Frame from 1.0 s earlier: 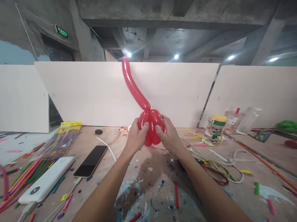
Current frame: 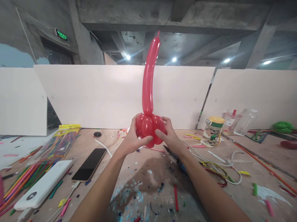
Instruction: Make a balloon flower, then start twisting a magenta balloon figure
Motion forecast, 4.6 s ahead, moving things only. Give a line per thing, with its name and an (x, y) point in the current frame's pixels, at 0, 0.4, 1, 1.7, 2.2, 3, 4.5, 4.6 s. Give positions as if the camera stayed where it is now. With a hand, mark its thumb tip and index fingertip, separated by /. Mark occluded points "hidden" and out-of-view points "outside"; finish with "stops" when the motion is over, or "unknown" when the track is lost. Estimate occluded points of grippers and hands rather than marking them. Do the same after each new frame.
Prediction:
red twisted balloon flower: (148, 121) (153, 127) (153, 130) (147, 133) (145, 131) (143, 119) (127, 124) (127, 124)
left hand: (152, 136)/(144, 114) (149, 136)/(148, 116) (151, 141)/(152, 119) (147, 139)/(149, 119) (144, 140)/(147, 121) (144, 123)/(147, 125) (139, 145)/(143, 143) (137, 143)/(141, 137)
right hand: (155, 131)/(157, 118) (151, 138)/(153, 122) (151, 131)/(151, 126) (151, 133)/(148, 131) (151, 135)/(152, 126) (146, 143)/(138, 135) (134, 127)/(136, 128) (134, 126)/(136, 127)

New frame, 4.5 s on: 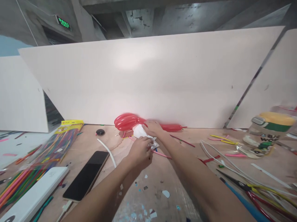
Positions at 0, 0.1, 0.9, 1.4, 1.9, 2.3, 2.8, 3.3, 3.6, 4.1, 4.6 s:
red twisted balloon flower: (134, 121) (134, 121) (124, 125) stops
uninflated pink balloon: (161, 155) (161, 155) (161, 155) (163, 153) (169, 146) (173, 147) (204, 171) (189, 152) (185, 151) outside hidden
blue and black hand pump: (241, 199) (241, 199) (241, 199) (241, 199) (227, 195) (211, 191) (215, 198) (202, 186) (202, 186) (217, 211) outside
white paper roll: (142, 133) (141, 130) (147, 134) (147, 144) (147, 144) (147, 144) (147, 144) (147, 144) (147, 144) (147, 144) hidden
left hand: (150, 149)/(154, 146) (147, 145)/(151, 138) (148, 143)/(150, 132) (151, 148)/(154, 146) (166, 142)/(165, 145) (157, 119)/(160, 121) (207, 169)/(203, 173) (206, 163)/(203, 167) (185, 145)/(206, 156) (162, 122)/(174, 124) (172, 125)/(191, 127)

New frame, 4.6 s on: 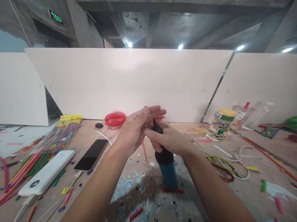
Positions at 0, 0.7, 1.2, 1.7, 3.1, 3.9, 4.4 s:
uninflated pink balloon: (144, 149) (141, 152) (139, 154) (143, 153) (142, 157) (142, 109) (143, 108)
blue and black hand pump: (167, 165) (164, 171) (164, 171) (164, 172) (165, 141) (169, 124) (156, 164)
left hand: (150, 106)/(160, 109) (155, 111)/(165, 119) (154, 110)/(154, 128) (149, 110)/(150, 128) (143, 104)/(147, 120) (147, 109)/(156, 127) (144, 104)/(152, 109)
right hand: (143, 131)/(154, 143) (142, 134)/(156, 150) (139, 139)/(154, 148) (139, 137)/(152, 148) (147, 145)/(152, 148) (149, 153)/(160, 163) (153, 123)/(162, 131)

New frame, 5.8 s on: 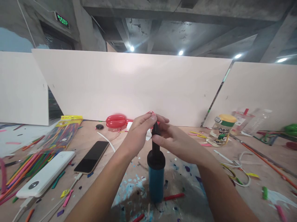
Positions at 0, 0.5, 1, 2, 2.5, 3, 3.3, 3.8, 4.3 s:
uninflated pink balloon: (153, 114) (164, 119) (152, 120) (141, 123) (142, 123) (143, 113) (142, 109) (141, 118) (139, 121)
blue and black hand pump: (156, 168) (163, 167) (165, 170) (163, 171) (163, 171) (161, 163) (161, 162) (160, 164) (158, 164)
left hand: (158, 115)/(164, 125) (169, 122)/(173, 138) (168, 136)/(176, 138) (167, 136)/(173, 139) (167, 136)/(174, 135) (163, 131)/(165, 134) (161, 127)/(164, 131) (163, 130)/(165, 134) (163, 134)/(164, 137)
right hand: (153, 137)/(157, 137) (173, 129)/(177, 135) (179, 135)/(185, 134) (180, 141)/(185, 147) (179, 140)/(191, 152) (173, 132)/(178, 141) (175, 131)/(179, 141) (173, 133)/(187, 147) (173, 134)/(184, 148)

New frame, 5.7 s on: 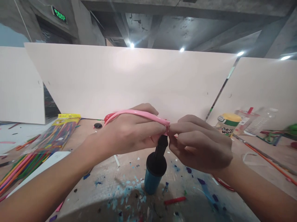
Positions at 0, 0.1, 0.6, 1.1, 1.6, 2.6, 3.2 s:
uninflated pink balloon: (137, 113) (136, 112) (136, 110) (167, 120) (154, 114) (134, 129) (139, 117)
blue and black hand pump: (155, 168) (155, 167) (154, 165) (158, 167) (156, 164) (152, 164) (163, 180)
left hand: (159, 134)/(167, 134) (157, 133)/(164, 134) (153, 132)/(157, 137) (171, 123)/(169, 123) (162, 123)/(163, 111) (157, 115)/(160, 126) (143, 114)/(146, 120)
right hand: (173, 137)/(185, 154) (171, 137)/(182, 153) (170, 135)/(173, 150) (165, 127)/(172, 124) (161, 127)/(155, 121) unknown

